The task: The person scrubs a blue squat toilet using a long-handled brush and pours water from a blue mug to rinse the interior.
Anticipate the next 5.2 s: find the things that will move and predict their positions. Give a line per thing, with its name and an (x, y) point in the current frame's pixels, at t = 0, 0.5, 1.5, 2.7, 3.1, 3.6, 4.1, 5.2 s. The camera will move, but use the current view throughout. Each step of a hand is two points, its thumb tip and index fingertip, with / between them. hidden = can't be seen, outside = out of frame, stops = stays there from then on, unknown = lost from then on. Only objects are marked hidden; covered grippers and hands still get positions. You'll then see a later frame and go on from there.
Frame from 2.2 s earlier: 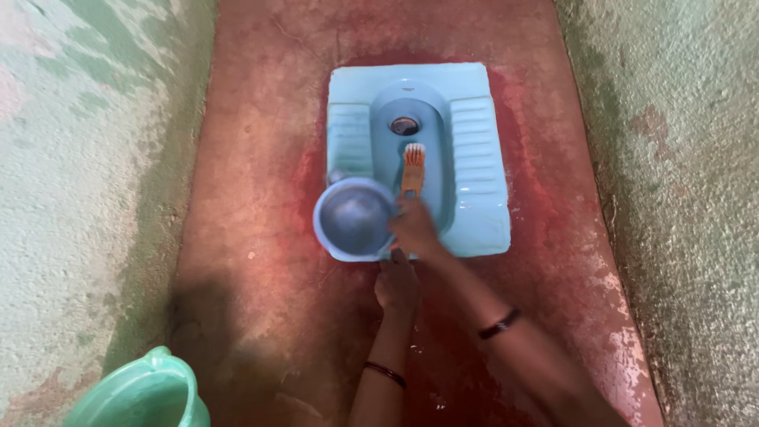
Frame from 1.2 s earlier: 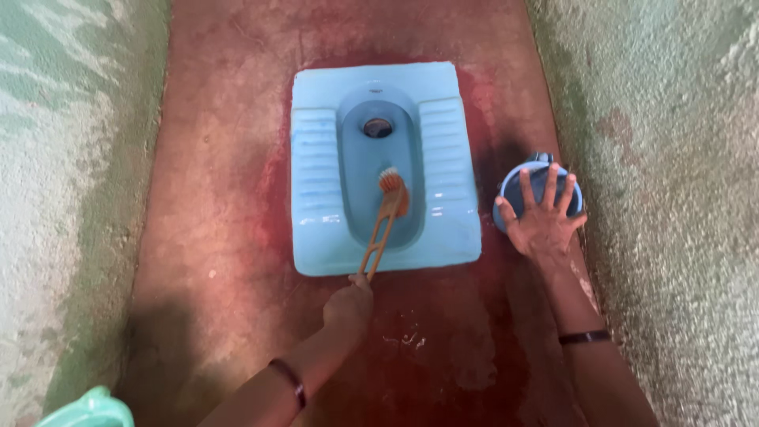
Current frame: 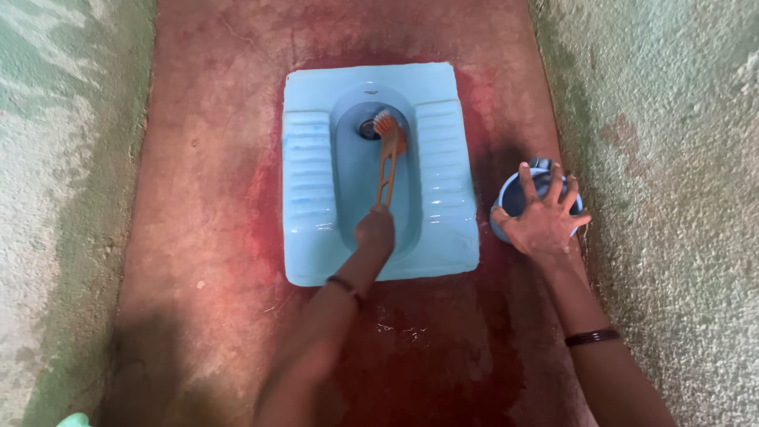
orange long-handled toilet brush: (387, 172) (367, 217) (362, 161) (370, 222) (380, 241) (386, 248) (407, 261) (433, 228)
blue plastic mug: (536, 203) (538, 203) (538, 207) (536, 212) (537, 245) (547, 300) (558, 323) (455, 353)
left hand: (381, 225)/(370, 210) (350, 277)/(342, 255) (356, 212)/(351, 183) (387, 291)/(364, 262) (397, 289)/(386, 289) (412, 318)/(391, 299) (457, 336)/(434, 307) (418, 345)/(412, 327)
right hand: (495, 212)/(525, 166) (500, 220)/(517, 170) (498, 220)/(518, 171) (492, 219)/(519, 170) (499, 256)/(523, 199) (512, 317)/(535, 252) (420, 279)/(429, 257) (437, 244)/(454, 240)

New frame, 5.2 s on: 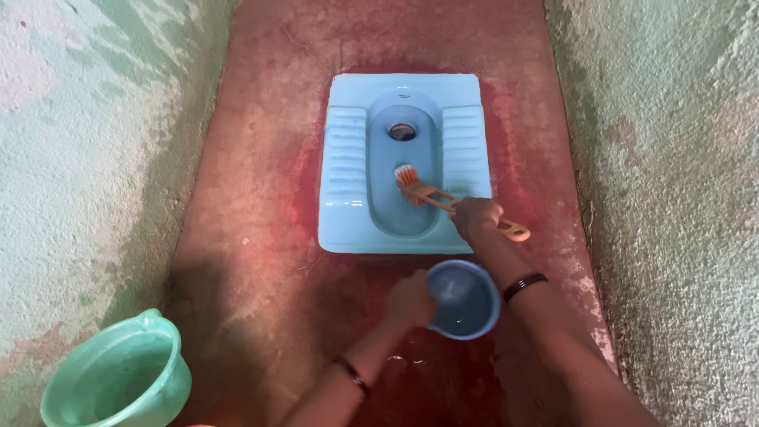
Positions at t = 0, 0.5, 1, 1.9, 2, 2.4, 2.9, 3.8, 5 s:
orange long-handled toilet brush: (448, 203) (435, 219) (426, 232) (443, 182) (444, 168) (440, 187) (456, 197) (433, 175) (438, 206)
blue plastic mug: (460, 299) (334, 291) (309, 291) (312, 284) (312, 283) (312, 284) (311, 283) (310, 279) (308, 274)
left hand: (429, 293)/(424, 280) (306, 276)/(308, 264) (355, 275)/(321, 234) (367, 276)/(316, 234) (366, 277)/(316, 234) (365, 277)/(315, 235) (365, 274)/(314, 233) (359, 268)/(308, 230) (353, 276)/(309, 228)
right hand: (451, 216)/(467, 215) (455, 234)/(472, 240) (459, 254)/(460, 250) (459, 198)/(448, 177) (465, 187)/(460, 169) (441, 204)/(439, 201) (469, 195)/(467, 200) (426, 189)/(426, 184) (475, 220)/(466, 218)

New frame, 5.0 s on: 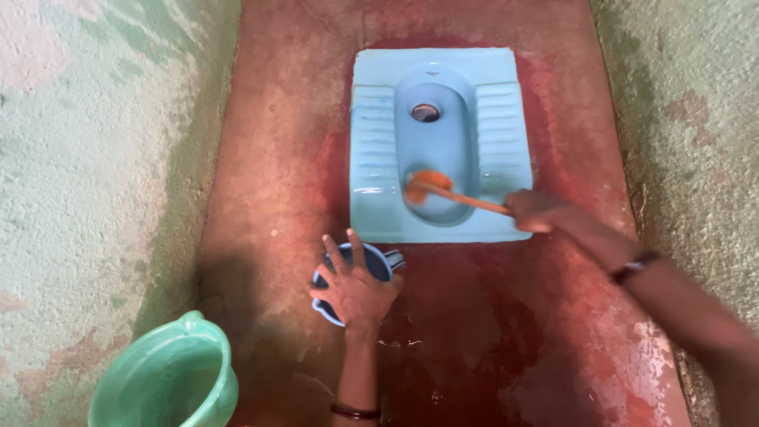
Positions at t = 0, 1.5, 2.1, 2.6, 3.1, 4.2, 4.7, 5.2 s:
orange long-handled toilet brush: (477, 203) (486, 211) (453, 199) (508, 199) (533, 212) (484, 164) (405, 177) (422, 199)
blue plastic mug: (353, 282) (327, 267) stops
left hand: (398, 282)/(349, 230) (374, 262)/(327, 210) (373, 261)/(325, 207) (376, 259)/(327, 207) (375, 258)/(324, 207) (375, 260)/(325, 208) (384, 220)/(320, 183) (396, 176)/(391, 176)
right hand: (519, 218)/(508, 215) (503, 241)/(499, 225) (476, 230)/(463, 207) (538, 213)/(529, 199) (568, 216)/(563, 208) (502, 156)/(504, 159) (419, 165)/(412, 175) (391, 250)/(385, 230)

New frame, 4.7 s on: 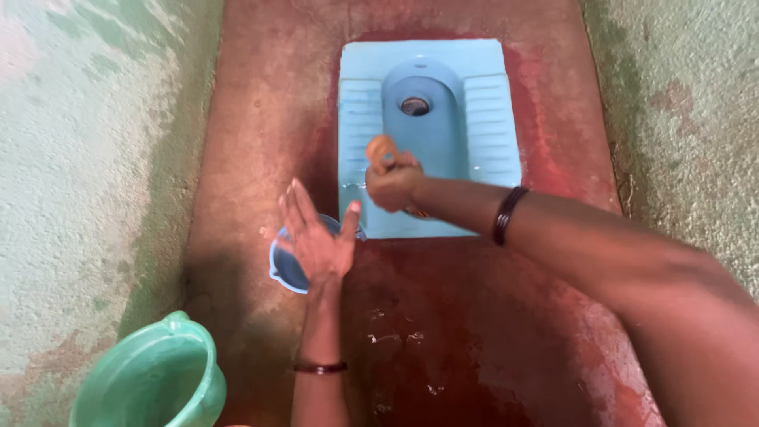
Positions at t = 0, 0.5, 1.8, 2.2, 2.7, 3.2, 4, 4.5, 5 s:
orange long-handled toilet brush: (391, 166) (406, 187) (405, 210) (425, 185) (419, 192) (395, 211) (429, 184) (452, 201) (490, 169)
left hand: (366, 208)/(300, 173) (379, 164)/(374, 165) (366, 205)/(364, 215) (398, 192)/(398, 203) (390, 196)/(391, 206) (364, 209)/(362, 211) (405, 188)/(406, 196) (454, 193)/(451, 207) (473, 191)/(467, 139)
right hand: (405, 154)/(398, 164) (380, 239)/(374, 220) (415, 266)/(417, 264) (418, 264)/(420, 260) (423, 265)/(426, 263) (428, 261)/(432, 258) (428, 261)/(431, 260) (473, 231)/(476, 238) (462, 170)/(467, 178)

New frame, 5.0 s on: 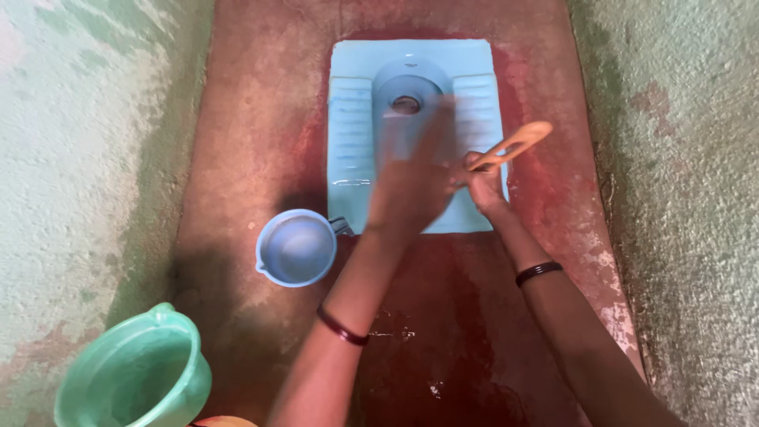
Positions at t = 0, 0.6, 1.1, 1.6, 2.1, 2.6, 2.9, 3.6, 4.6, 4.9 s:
orange long-handled toilet brush: (480, 165) (480, 166) (507, 180) (432, 209) (434, 219) (444, 185) (421, 151) (412, 169) (414, 128) (407, 155)
blue plastic mug: (298, 248) (303, 244) (307, 241) (305, 244) (305, 244) (307, 240) (309, 241) (307, 241) (309, 238) (313, 224)
left hand: (459, 185)/(453, 133) (333, 224)/(278, 201) (334, 220)/(283, 198) (430, 240)/(425, 243) (455, 276)/(440, 268) (354, 223)/(306, 194) (354, 223)/(310, 195) (349, 222)/(308, 197) (350, 222)/(311, 197) (357, 212)/(319, 185)
right hand: (453, 166)/(457, 174) (463, 150)/(469, 158) (505, 162)/(507, 171) (429, 207)/(428, 196) (442, 247)/(440, 240) (463, 215)/(468, 190) (420, 180)/(434, 174) (434, 215)/(432, 197) (407, 159)/(411, 158) (422, 203)/(425, 193)

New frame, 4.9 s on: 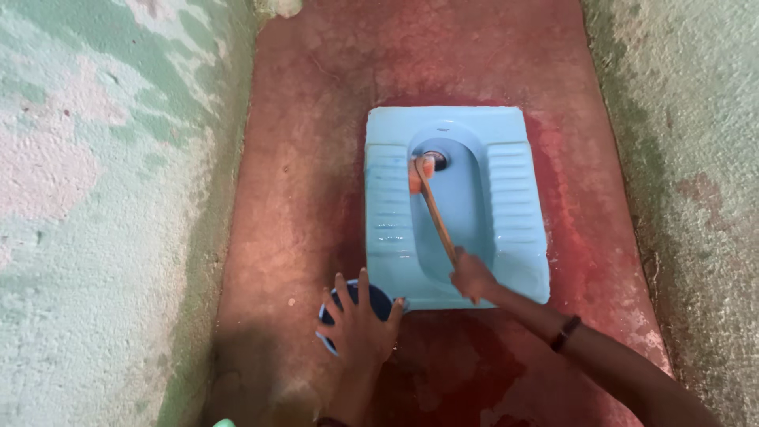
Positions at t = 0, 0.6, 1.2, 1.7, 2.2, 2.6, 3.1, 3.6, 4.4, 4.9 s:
orange long-handled toilet brush: (439, 223) (437, 213) (445, 206) (471, 199) (459, 190) (438, 206) (462, 193) (468, 195) (465, 226) (452, 209)
blue plastic mug: (357, 317) (362, 288) (359, 285) (353, 281) (357, 281) stops
left hand: (402, 302)/(361, 272) (401, 270)/(360, 244) (397, 261)/(350, 240) (392, 255)/(342, 235) (396, 255)/(347, 234) (398, 253)/(351, 231) (399, 251)/(351, 230) stops
right hand: (456, 274)/(459, 262) (459, 273)/(456, 248) (456, 251)/(454, 229) (475, 242)/(477, 221) (476, 235)/(476, 214) (456, 260)/(456, 228) (476, 237)/(475, 223) (495, 238)/(503, 214) (452, 270)/(454, 262) (448, 240)/(451, 237)

